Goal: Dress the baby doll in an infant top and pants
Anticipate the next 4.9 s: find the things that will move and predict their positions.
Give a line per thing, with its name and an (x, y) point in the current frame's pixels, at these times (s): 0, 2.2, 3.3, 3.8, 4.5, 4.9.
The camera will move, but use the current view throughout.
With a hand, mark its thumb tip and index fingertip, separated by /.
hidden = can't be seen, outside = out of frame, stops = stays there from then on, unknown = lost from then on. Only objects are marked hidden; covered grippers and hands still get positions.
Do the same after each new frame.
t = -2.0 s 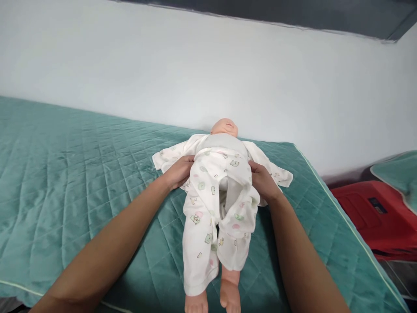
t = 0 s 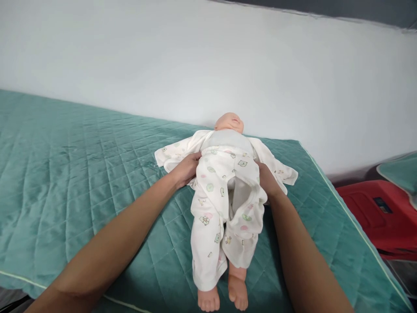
baby doll: (228, 137) (228, 139) (228, 139) (228, 139) (229, 130) (227, 128)
right hand: (236, 175)/(236, 170) (241, 165)/(244, 168) (248, 158)/(249, 157) (243, 163)/(244, 157) (240, 148)/(246, 155) (238, 139)/(243, 146)

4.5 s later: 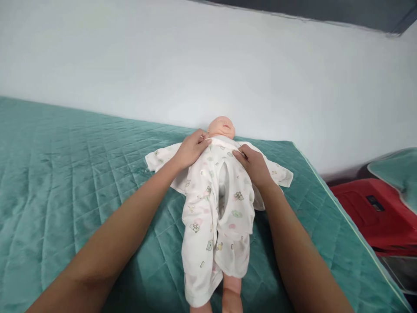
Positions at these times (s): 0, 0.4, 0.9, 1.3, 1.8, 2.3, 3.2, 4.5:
white printed infant pants: (217, 210) (217, 206) (217, 206) (218, 205) (216, 200) (216, 208) (214, 207) (214, 215)
left hand: (209, 141)/(207, 143) (210, 139)/(207, 142) (207, 135)/(206, 137) (210, 137)/(216, 137) (196, 158)/(202, 144) (182, 184)/(190, 172) (199, 284)/(196, 293) (175, 291)/(174, 302)
right hand: (234, 151)/(241, 158) (232, 142)/(237, 149) (232, 139)/(238, 148) (232, 141)/(229, 141) (241, 156)/(235, 147) (235, 224)/(234, 203) (215, 267)/(209, 263) outside

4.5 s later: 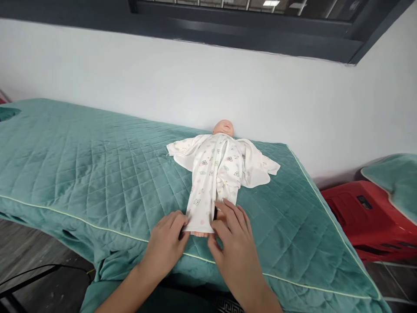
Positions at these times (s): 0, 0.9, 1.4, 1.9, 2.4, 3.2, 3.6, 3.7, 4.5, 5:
white printed infant pants: (214, 178) (218, 172) (220, 176) (217, 184) stops
left hand: (186, 224)/(185, 228) (222, 208)/(222, 204) (215, 206)/(222, 206) (212, 239)/(221, 234) (192, 237)/(208, 226) (177, 174)/(179, 169) (212, 134)/(211, 136) (216, 135)/(214, 138) (214, 134)/(213, 136) (204, 148)/(209, 139)
right hand: (217, 229)/(210, 232) (232, 210)/(230, 211) (246, 224)/(244, 228) (243, 243)/(243, 247) (234, 237)/(231, 222) (242, 178)/(240, 180) (234, 135)/(235, 137) (232, 137)/(234, 141) (234, 137)/(236, 143) (237, 150)/(236, 142)

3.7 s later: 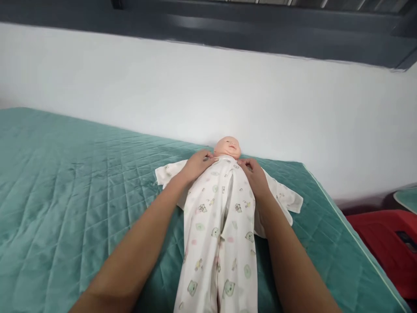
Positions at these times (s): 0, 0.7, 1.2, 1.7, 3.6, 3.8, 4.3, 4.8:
white printed infant pants: (220, 228) (222, 229) (220, 229) (219, 229) (228, 233) (224, 242) stops
white printed infant top: (276, 193) (276, 193) (276, 193) (276, 193) (273, 200) (271, 201) (270, 204) (270, 205)
left hand: (217, 158)/(214, 161) (215, 156)/(214, 158) (202, 173)/(209, 161) (192, 220)/(200, 208) (193, 224)/(201, 224) (191, 226)/(201, 226) (186, 214)/(196, 215) (185, 221)/(190, 226)
right hand: (239, 161)/(240, 165) (240, 161)/(243, 167) (245, 181)/(243, 167) (239, 232)/(234, 211) (244, 233)/(236, 231) (267, 247)/(254, 245) (271, 249)/(257, 248) (279, 252)/(265, 252)

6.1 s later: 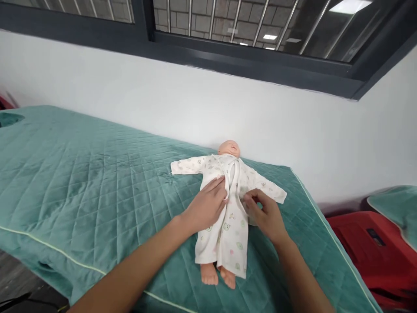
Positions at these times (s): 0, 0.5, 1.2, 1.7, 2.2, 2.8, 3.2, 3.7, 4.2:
white printed infant top: (225, 175) (219, 177) (225, 182) (226, 180) (226, 181) (224, 182) stops
left hand: (229, 198)/(226, 201) (220, 162)/(221, 158) (229, 153)/(231, 154) (231, 151)/(233, 152) (234, 154)/(236, 157) (231, 157)/(233, 161) (232, 159)/(230, 158) (232, 154)/(231, 157) (228, 161)/(232, 156)
right hand: (246, 194)/(247, 201) (238, 159)/(238, 162) (237, 159)/(235, 159) (237, 158)/(232, 154) (237, 160)/(236, 155) (235, 160)/(232, 157) (233, 161)/(231, 158) stops

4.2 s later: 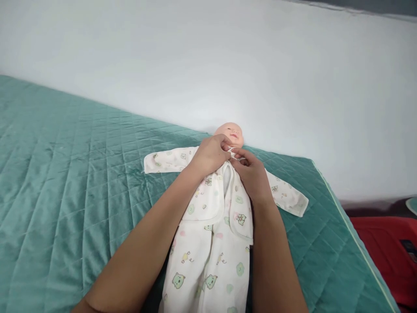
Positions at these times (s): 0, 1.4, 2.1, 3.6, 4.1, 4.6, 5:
left hand: (226, 155)/(232, 147) (228, 147)/(227, 154) (225, 148)/(235, 150) (222, 152)/(226, 155) (224, 164)/(222, 166) (228, 161)/(230, 162) (229, 160)/(229, 162)
right hand: (231, 158)/(230, 151) (234, 156)/(230, 157) (238, 155)/(231, 157) (238, 155)/(236, 155) (230, 173)/(238, 178) (234, 164)/(234, 167) (235, 163)/(232, 163)

